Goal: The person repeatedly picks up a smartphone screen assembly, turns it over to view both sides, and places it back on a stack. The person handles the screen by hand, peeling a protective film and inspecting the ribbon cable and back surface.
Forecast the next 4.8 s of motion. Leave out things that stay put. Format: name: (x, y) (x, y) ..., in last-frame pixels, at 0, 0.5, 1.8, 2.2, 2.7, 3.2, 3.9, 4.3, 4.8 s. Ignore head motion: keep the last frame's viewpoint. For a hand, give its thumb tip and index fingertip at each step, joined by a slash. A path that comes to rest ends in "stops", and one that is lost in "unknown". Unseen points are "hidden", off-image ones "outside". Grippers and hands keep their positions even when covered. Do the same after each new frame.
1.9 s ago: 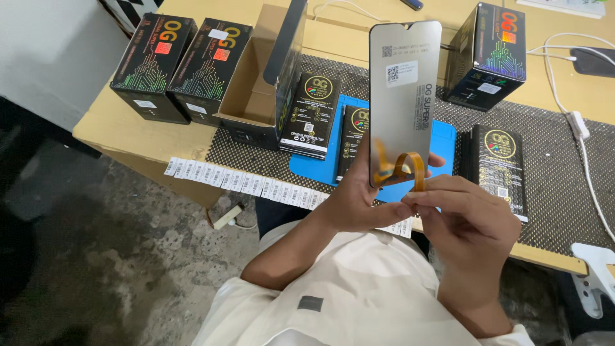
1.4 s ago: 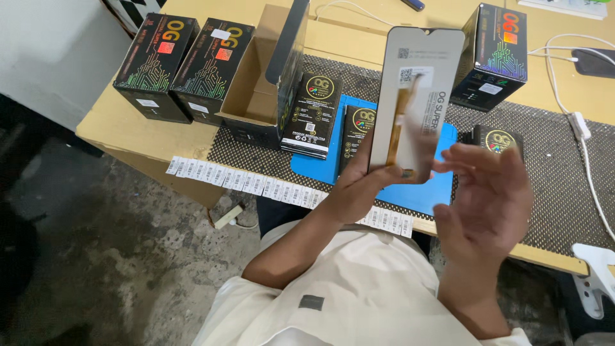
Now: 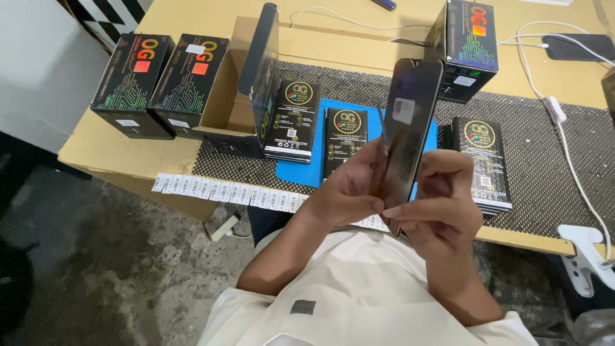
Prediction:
smartphone screen assembly: (407, 135) (444, 179) (379, 104) (404, 119) (416, 126) (405, 137) (372, 184) (361, 196) (395, 139)
left hand: (388, 217)/(406, 142) (403, 241)/(432, 175) (381, 174)/(376, 120) (380, 177)/(381, 113) (398, 195)/(423, 155) (407, 216)/(417, 210) (382, 168)/(386, 155) (364, 161)/(366, 144) (364, 201)/(393, 190)
right hand: (406, 232)/(391, 220) (511, 161)/(496, 148) (404, 197)/(400, 183) (395, 160)/(444, 99) (415, 152)/(415, 114) (404, 170)/(399, 117) (372, 210)/(361, 138) (362, 212)/(355, 146) (394, 165)/(405, 126)

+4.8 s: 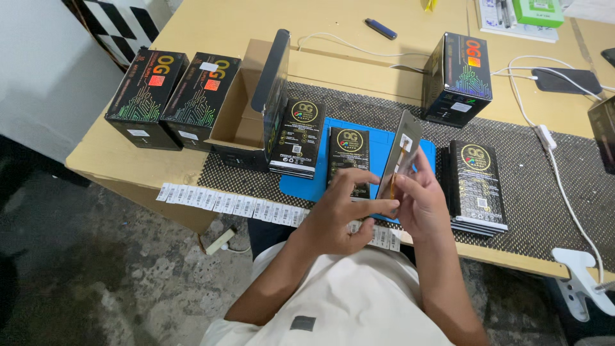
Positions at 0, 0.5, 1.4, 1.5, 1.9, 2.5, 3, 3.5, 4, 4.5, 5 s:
smartphone screen assembly: (399, 161) (394, 153) (409, 153) (414, 152) (395, 134) (397, 157) (401, 157) (378, 141) (400, 179) (395, 195) (393, 198)
clear printed protective film: hidden hidden (409, 153) (413, 152) (369, 186) (397, 157) (394, 157) (359, 203) (410, 240) (390, 248) (385, 252)
left hand: (369, 220)/(398, 210) (349, 181)/(353, 175) (382, 212)/(379, 201) (385, 211)/(382, 201) (378, 194)/(370, 186) (361, 212)/(359, 205) (369, 211)/(367, 205) (357, 198)/(350, 187) (352, 226)/(353, 206) (340, 224)/(344, 200) (328, 223)/(327, 182)
right hand: (397, 185)/(408, 149) (433, 173)/(420, 136) (471, 134)/(469, 138) (455, 135)/(459, 140) (377, 230)/(373, 230) (472, 162)/(461, 147) (439, 149)/(441, 156) (384, 254)/(385, 257) (484, 242)/(471, 240) (453, 255)/(447, 252) (447, 260)/(443, 257)

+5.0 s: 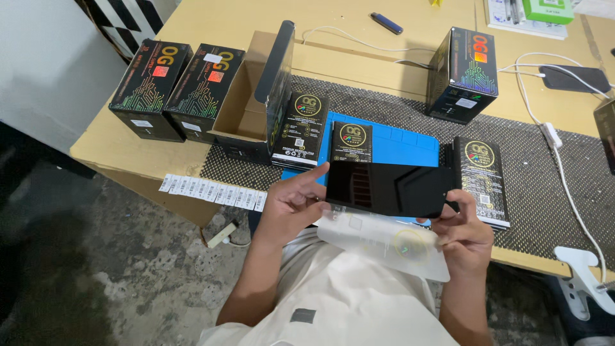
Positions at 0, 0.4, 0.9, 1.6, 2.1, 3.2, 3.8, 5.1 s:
smartphone screen assembly: (392, 189) (392, 191) (394, 194) (394, 192) (388, 199) (386, 216) (390, 212) (393, 222)
clear printed protective film: (383, 242) (377, 243) (379, 244) (392, 193) (388, 199) (386, 213) (390, 207) (403, 214)
left hand: (327, 213)/(326, 171) (326, 210)/(322, 168) (326, 211)/(323, 169) (330, 210)/(326, 168) (327, 214)/(324, 171) (331, 224)/(342, 200) (341, 201)/(344, 205) (341, 212)/(347, 204)
right hand: (445, 252)/(441, 249) (442, 263)/(444, 259) (447, 260)/(448, 255) (460, 228)/(461, 227) (451, 229)/(457, 224) (450, 244)/(447, 239) (453, 219)/(452, 216) (472, 228)/(475, 222)

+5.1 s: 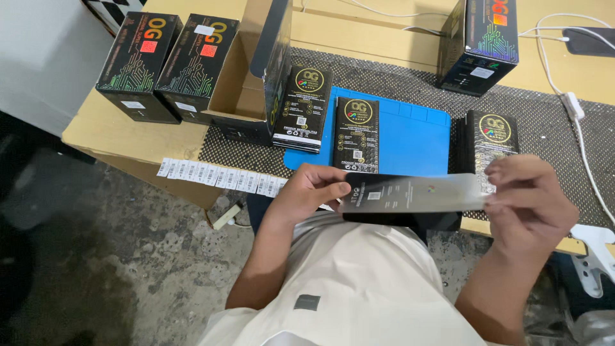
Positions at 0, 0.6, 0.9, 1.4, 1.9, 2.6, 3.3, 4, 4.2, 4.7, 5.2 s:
smartphone screen assembly: (402, 202) (372, 137) (385, 145) (367, 127) (367, 127) (386, 140) (343, 174) (333, 185) (331, 184) (330, 190) (329, 190)
clear printed protective film: (413, 194) (372, 137) (385, 145) (367, 127) (367, 127) (386, 140) (343, 174) (333, 185) (331, 184) (330, 190) (329, 190)
left hand: (348, 193)/(353, 184) (362, 187)/(355, 146) (369, 201)/(364, 158) (359, 188)/(349, 147) (360, 188)/(348, 149) (367, 200)/(364, 158) (326, 163)/(323, 137) (307, 160)/(305, 167) (280, 148)/(306, 155) (330, 165)/(327, 150) (298, 154)/(325, 153)
right hand: (489, 208)/(492, 201) (377, 231)/(374, 174) (435, 156)/(427, 125) (364, 191)/(358, 188) (368, 185)/(363, 181) (391, 172)/(381, 166) (359, 196)/(351, 189) (346, 206)/(336, 197) (349, 205)/(339, 193) (351, 213)/(340, 201) (347, 212)/(336, 200)

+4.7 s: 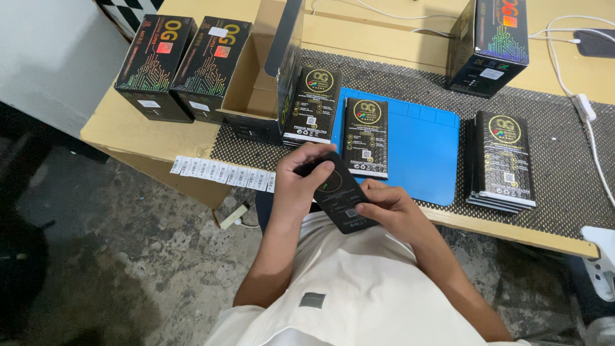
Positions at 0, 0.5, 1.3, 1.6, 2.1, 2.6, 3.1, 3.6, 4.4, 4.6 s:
smartphone screen assembly: (338, 192) (337, 192) (362, 131) (336, 129) (327, 156) (298, 168) (275, 164) (280, 173) (376, 162) (379, 164)
small white barcode sticker: hidden hidden hidden hidden hidden (169, 172) (175, 167) (157, 124) (380, 171) (378, 175)
left hand: (339, 168)/(335, 152) (307, 157)/(333, 155) (365, 182)/(367, 138) (338, 193)/(336, 143) (327, 242)/(310, 154) (299, 247)/(295, 171) (281, 239)/(271, 164) (277, 254)/(274, 169) (361, 228)/(366, 156) (363, 232)/(376, 161)
right hand: (358, 215)/(348, 203) (354, 213)/(343, 201) (352, 203)/(367, 158) (379, 215)/(377, 195) (350, 179)/(335, 175) (184, 213)/(173, 190) (166, 193)/(174, 169) (191, 155)/(165, 132) (368, 174)/(389, 149) (368, 176)/(387, 155)

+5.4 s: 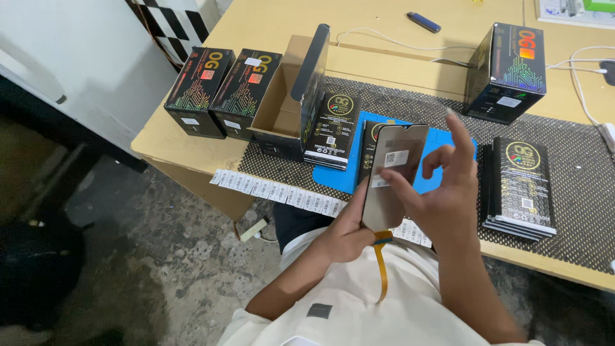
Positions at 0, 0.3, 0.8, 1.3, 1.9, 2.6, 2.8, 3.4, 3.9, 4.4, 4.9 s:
smartphone screen assembly: (394, 177) (401, 182) (392, 181) (389, 179) (342, 147) (381, 150) (398, 154) (524, 171) (519, 173) (532, 176) (539, 176)
clear printed protective film: hidden hidden hidden hidden hidden hidden (398, 154) (524, 171) (519, 173) (532, 176) (539, 176)
black OG packaging sleeve: (370, 149) (370, 149) (370, 149) (370, 149) (370, 149) (370, 149) (370, 149) (381, 154) (386, 163) (395, 181) (406, 195)
small white barcode sticker: (383, 180) (396, 182) (385, 181) (378, 179) (333, 147) hidden hidden hidden hidden hidden hidden
left hand: (383, 233)/(383, 173) (376, 240)/(391, 180) (364, 244)/(381, 177) (361, 238)/(388, 173) (339, 209)/(336, 143) (373, 205)/(368, 154) (384, 218)/(390, 158) (404, 188)/(390, 172) (401, 202)/(392, 187) (402, 213)/(399, 167) (405, 224)/(415, 176)
right hand: (388, 178)/(449, 121) (385, 183)/(468, 122) (397, 181)/(463, 119) (406, 171)/(463, 126) (372, 230)/(379, 178) (380, 208)/(388, 162) (387, 196)/(389, 161) (509, 205)/(540, 175) (507, 208)/(534, 177) (512, 211)/(553, 179) (515, 213)/(555, 183)

